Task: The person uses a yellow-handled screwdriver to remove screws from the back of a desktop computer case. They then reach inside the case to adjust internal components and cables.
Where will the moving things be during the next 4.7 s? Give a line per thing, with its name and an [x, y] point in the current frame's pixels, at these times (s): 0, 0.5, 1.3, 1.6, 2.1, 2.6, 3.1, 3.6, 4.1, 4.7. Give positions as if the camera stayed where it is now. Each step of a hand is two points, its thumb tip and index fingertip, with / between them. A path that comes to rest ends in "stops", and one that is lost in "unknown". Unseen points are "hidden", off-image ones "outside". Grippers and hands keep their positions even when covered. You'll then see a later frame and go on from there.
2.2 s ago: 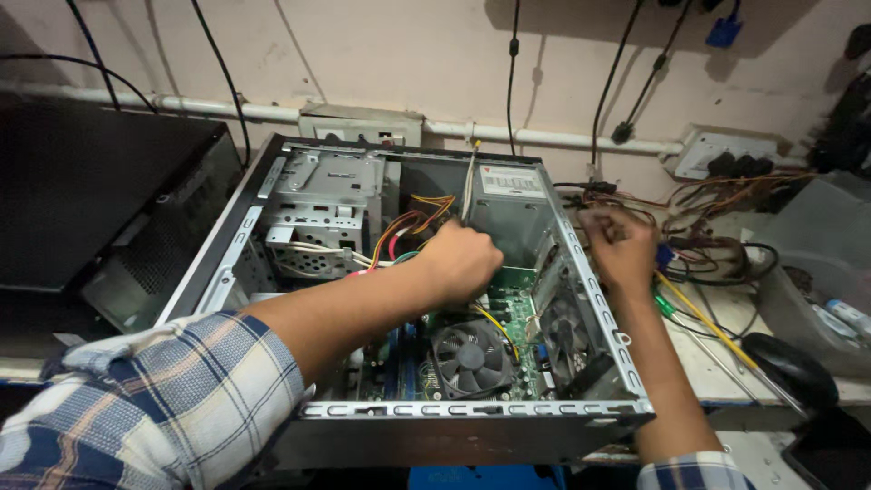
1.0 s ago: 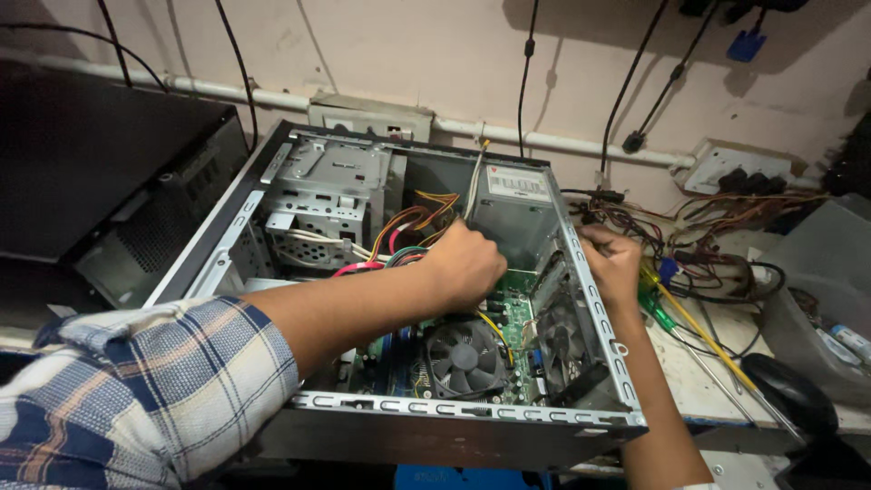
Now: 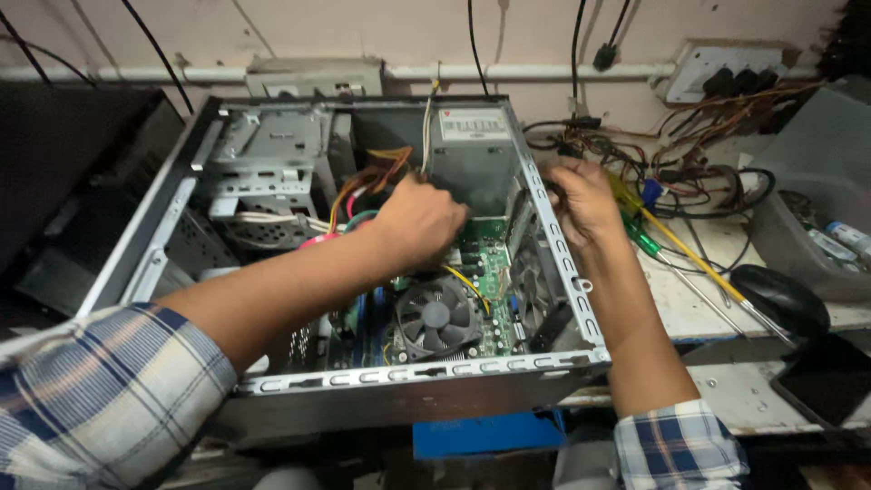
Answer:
small metal slot retaining bracket: hidden hidden [534, 200] [530, 202] [532, 204] [537, 206] [539, 201] [570, 169] [560, 154] [565, 155]
green expansion card: [479, 230] [476, 226] [467, 231] [459, 230] [459, 237] [463, 236] [467, 235] [471, 234] [486, 233] [488, 236]
left hand: [455, 224]/[441, 231] [443, 225]/[439, 222] [437, 231]/[446, 218] [441, 239]/[448, 220] [435, 246]/[444, 225] [444, 243]/[443, 231] [432, 242]/[449, 223] [437, 238]/[450, 219] [445, 238]/[448, 233] [453, 232]/[450, 235]
right hand: [546, 171]/[537, 170] [558, 219]/[541, 153] [537, 230]/[533, 176] [537, 229]/[537, 178] [538, 231]/[543, 190] [543, 240]/[541, 164] [543, 236]/[543, 171] [559, 174]/[568, 150] [561, 173]/[569, 154] [568, 175]/[574, 154]

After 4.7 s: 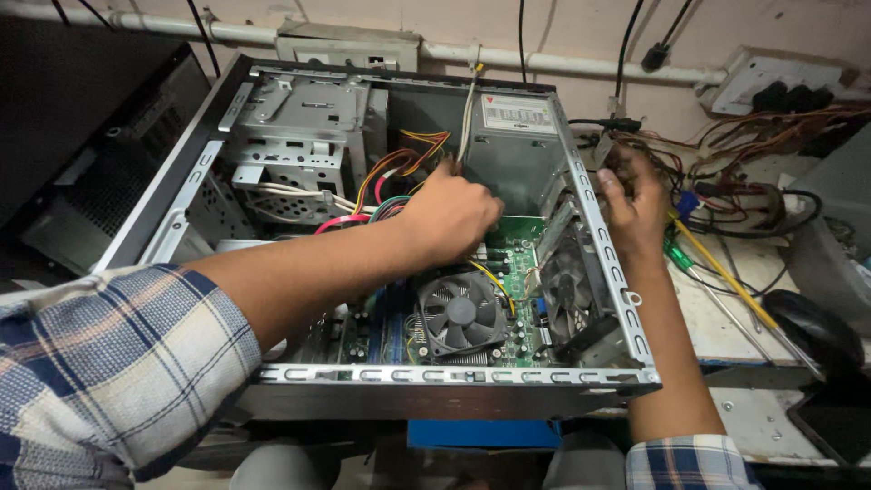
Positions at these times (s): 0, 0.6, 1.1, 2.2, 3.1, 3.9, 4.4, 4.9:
left hand: [478, 221]/[474, 224] [482, 220]/[477, 223] [482, 219]/[484, 218] [475, 228]/[479, 220] [472, 235]/[482, 226] [478, 231]/[510, 202] [493, 245]/[565, 190] [491, 226]/[561, 189]
right hand: [604, 174]/[611, 153] [602, 174]/[608, 152] [599, 176]/[606, 150] [598, 178]/[604, 156] [598, 178]/[602, 154] [592, 179]/[601, 152] stops

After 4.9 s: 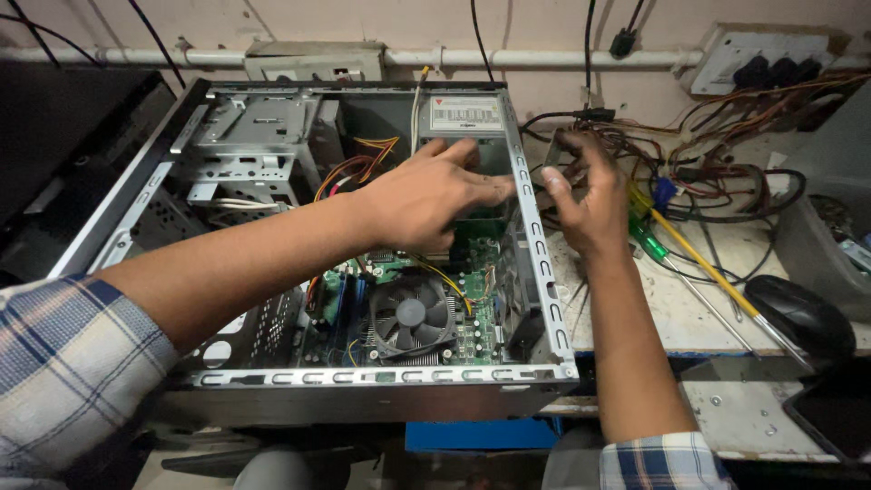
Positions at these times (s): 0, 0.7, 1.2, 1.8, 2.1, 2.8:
left hand: [448, 228]/[514, 187] [461, 221]/[464, 214] [456, 230]/[458, 218] [459, 230]/[459, 207] [457, 224]/[465, 213] [457, 223]/[445, 202]

